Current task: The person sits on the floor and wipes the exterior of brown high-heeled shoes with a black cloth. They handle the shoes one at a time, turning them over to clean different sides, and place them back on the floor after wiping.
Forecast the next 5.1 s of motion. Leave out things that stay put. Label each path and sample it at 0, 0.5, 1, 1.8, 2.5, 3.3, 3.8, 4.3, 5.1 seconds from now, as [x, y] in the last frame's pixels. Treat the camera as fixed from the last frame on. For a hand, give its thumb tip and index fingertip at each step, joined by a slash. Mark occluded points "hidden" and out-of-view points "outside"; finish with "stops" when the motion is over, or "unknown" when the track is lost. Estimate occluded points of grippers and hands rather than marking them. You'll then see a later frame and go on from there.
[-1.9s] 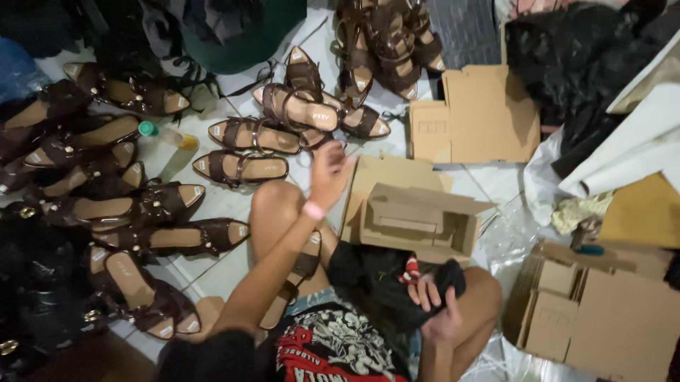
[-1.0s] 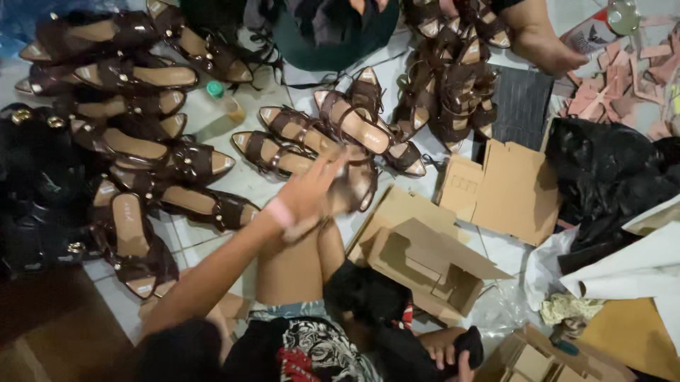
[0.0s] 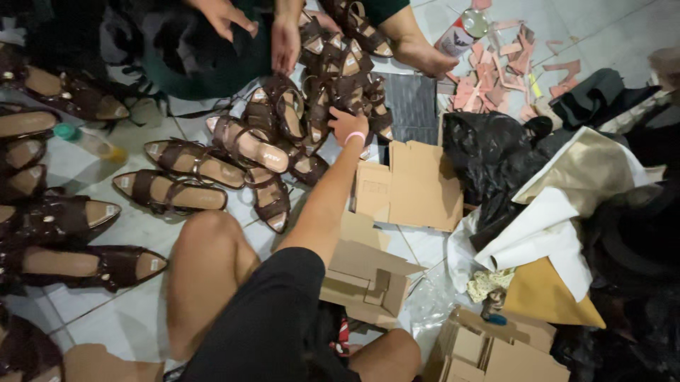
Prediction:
black cloth: [331, 340] [314, 333] [307, 333] [314, 336] [345, 355] [330, 377] [336, 369] [339, 365] [345, 371]
brown pointed strappy shoe: [348, 93] [332, 99] [239, 242] [290, 153] [305, 273] [313, 290] [320, 287] [318, 288] [326, 304]
left hand: [363, 107]/[324, 103] [315, 112]/[310, 107] [218, 251]/[208, 237] [278, 174]/[260, 136] [252, 302]/[280, 258] [258, 300]/[297, 276] [260, 306]/[290, 266] [252, 307]/[294, 270] [269, 311]/[303, 272]
right hand: [432, 365]/[424, 352] [414, 372]/[406, 355] [337, 336]/[337, 339] [352, 343]/[351, 353] [340, 356]/[348, 340] outside outside/[335, 381] outside/[338, 380] outside

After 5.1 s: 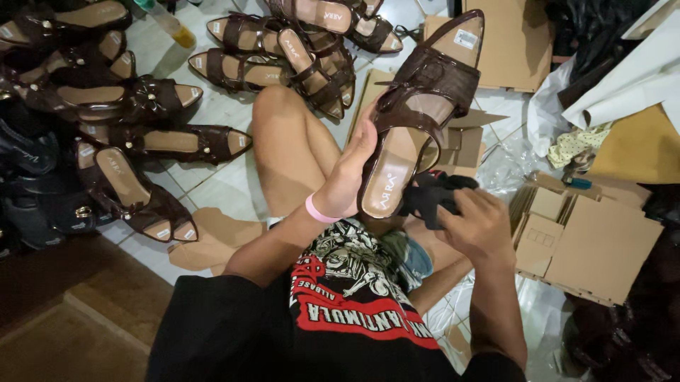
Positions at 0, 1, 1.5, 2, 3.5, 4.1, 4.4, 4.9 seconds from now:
black cloth: [433, 196] [433, 201] [427, 204] [386, 175] [325, 88] outside [229, 4] [350, 107]
brown pointed strappy shoe: [421, 115] [419, 129] [415, 122] [254, 111] [280, 148] [274, 145] [268, 145] [260, 53]
small clear bottle with green cap: [168, 21] [168, 21] [168, 21] [168, 21] outside outside outside outside
left hand: [367, 119]/[392, 92] [374, 118]/[407, 110] [371, 116]/[406, 108] [213, 133]/[243, 107] [253, 154]/[261, 151] [251, 154]/[272, 143] [243, 151]/[273, 142] [216, 71]/[250, 57]
right hand: [431, 228]/[436, 213] [435, 228]/[427, 224] [427, 226]/[433, 215] [391, 154]/[396, 148] outside outside outside [352, 97]/[359, 95]

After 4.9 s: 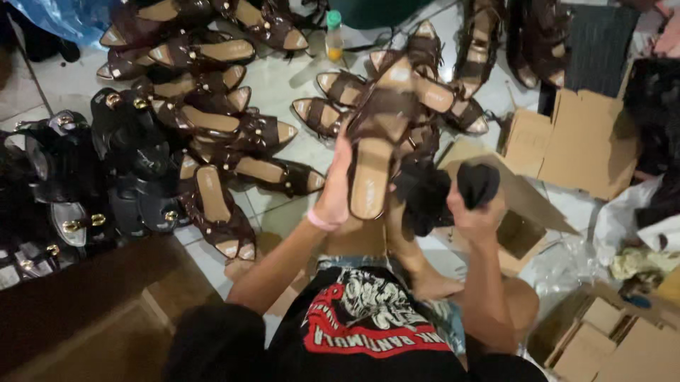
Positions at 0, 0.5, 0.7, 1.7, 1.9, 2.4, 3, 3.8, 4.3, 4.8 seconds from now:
black cloth: [441, 193] [468, 250] [474, 266] [473, 307] [491, 300] [478, 313] [478, 319] [486, 304] [479, 307] [502, 320]
brown pointed strappy shoe: [380, 138] [464, 187] [482, 211] [516, 237] [515, 233] [507, 234] [495, 226] [501, 235] [511, 224] [507, 230]
left hand: [340, 147]/[368, 137] [416, 190]/[435, 151] [438, 210]/[455, 167] [470, 228]/[487, 196] [465, 224]/[481, 194] [470, 223]/[490, 195] [455, 226]/[465, 189] [445, 268]/[450, 210] [441, 260]/[459, 205] [460, 284]/[451, 211]
right hand: [447, 187]/[452, 185] [468, 284]/[471, 277] [477, 298]/[480, 291] [489, 340]/[484, 327] [492, 331]/[492, 326] [476, 347]/[478, 334] [476, 353]/[489, 348] [479, 327]/[490, 329] [468, 324]/[476, 316] [488, 321]/[506, 320]

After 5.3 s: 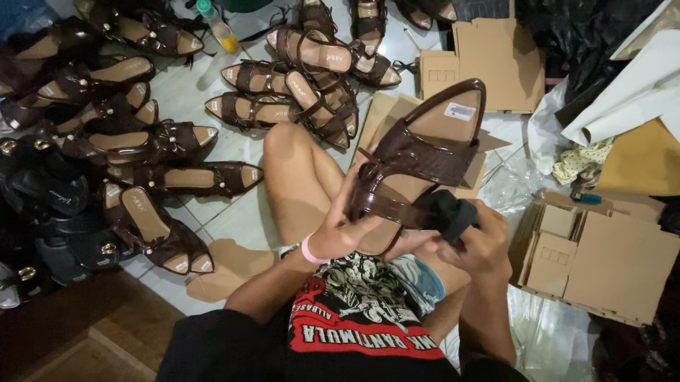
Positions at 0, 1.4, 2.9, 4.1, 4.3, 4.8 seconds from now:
black cloth: [446, 214] [407, 233] [446, 224] [513, 225] [521, 206] [527, 214]
brown pointed strappy shoe: [416, 164] [390, 144] [410, 175] [421, 208] [428, 214] [425, 224]
left hand: [382, 217]/[369, 160] [351, 218]/[367, 147] [352, 200]/[362, 174] [359, 226]/[388, 189] [361, 237]/[390, 199] [369, 253]/[394, 207]
right hand: [421, 238]/[447, 211] [407, 245]/[413, 234] [442, 227]/[455, 218] [486, 242]/[519, 200] [483, 223]/[513, 198] [496, 231]/[525, 193]

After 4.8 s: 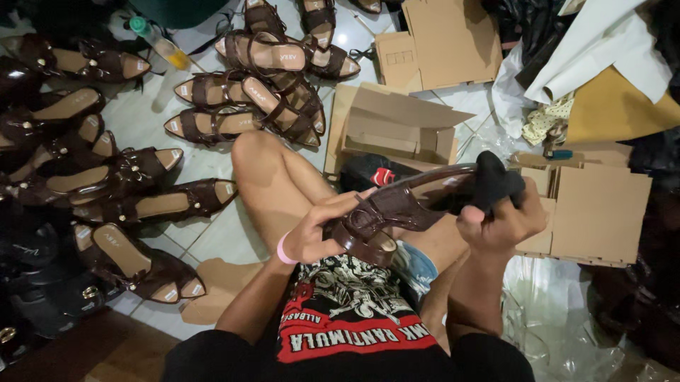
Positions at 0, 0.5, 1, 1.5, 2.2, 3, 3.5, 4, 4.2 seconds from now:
black cloth: [493, 183] [482, 198] [458, 175] [449, 193] [456, 184] [373, 198] [378, 192] stops
brown pointed strappy shoe: [398, 210] [394, 212] [371, 193] [375, 207] [379, 220] [285, 197] [278, 184] [283, 188] [288, 187]
left hand: [349, 248]/[365, 199] [346, 246]/[353, 206] [334, 203]/[340, 169] [329, 214]/[342, 179] [342, 235]/[353, 200] [287, 211]/[265, 195] [283, 193]/[261, 182] [288, 208]/[255, 179] [259, 162]/[252, 155]
right hand: [466, 205]/[489, 162] [438, 215]/[463, 189] [454, 169]/[469, 162] [411, 221]/[447, 190] [418, 227]/[453, 181] [343, 231]/[345, 222] [340, 201]/[349, 191] stops

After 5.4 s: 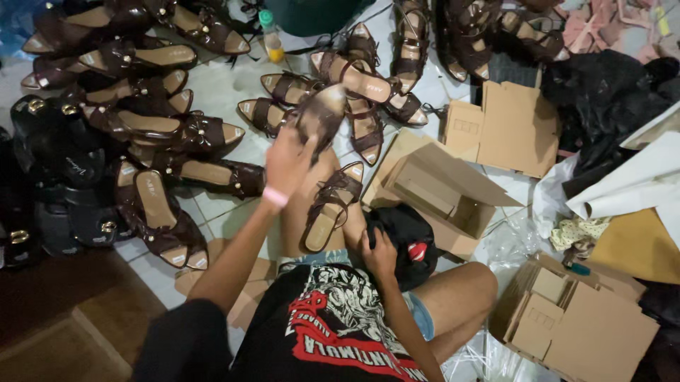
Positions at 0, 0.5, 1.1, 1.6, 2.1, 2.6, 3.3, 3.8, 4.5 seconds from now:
black cloth: [404, 242] [403, 242] [404, 206] [322, 113] [283, 45] [321, 96] [288, 39] [386, 165] [391, 220]
brown pointed strappy shoe: [317, 125] [300, 176] [314, 161] [309, 143] [311, 153] [313, 149] [306, 151] [317, 162] [383, 169]
small clear bottle with green cap: [271, 37] [271, 37] [271, 37] [271, 37] [269, 39] [310, 31] [277, 39] stops
left hand: [313, 141]/[302, 137] [314, 211]/[283, 188] [312, 182]/[300, 174] [308, 166]/[289, 155] [313, 175]/[286, 166] [312, 178]/[292, 166] [306, 172]/[288, 161] [309, 168]/[309, 163] [363, 205]/[372, 182]
right hand: [363, 229]/[376, 222] [362, 231]/[377, 220] [402, 183]/[415, 175] [262, 30]/[274, 12] [256, 27]/[279, 32] [342, 11]/[337, 27] [268, 30]/[282, 23] [403, 157]/[410, 150] [373, 227]/[384, 225]

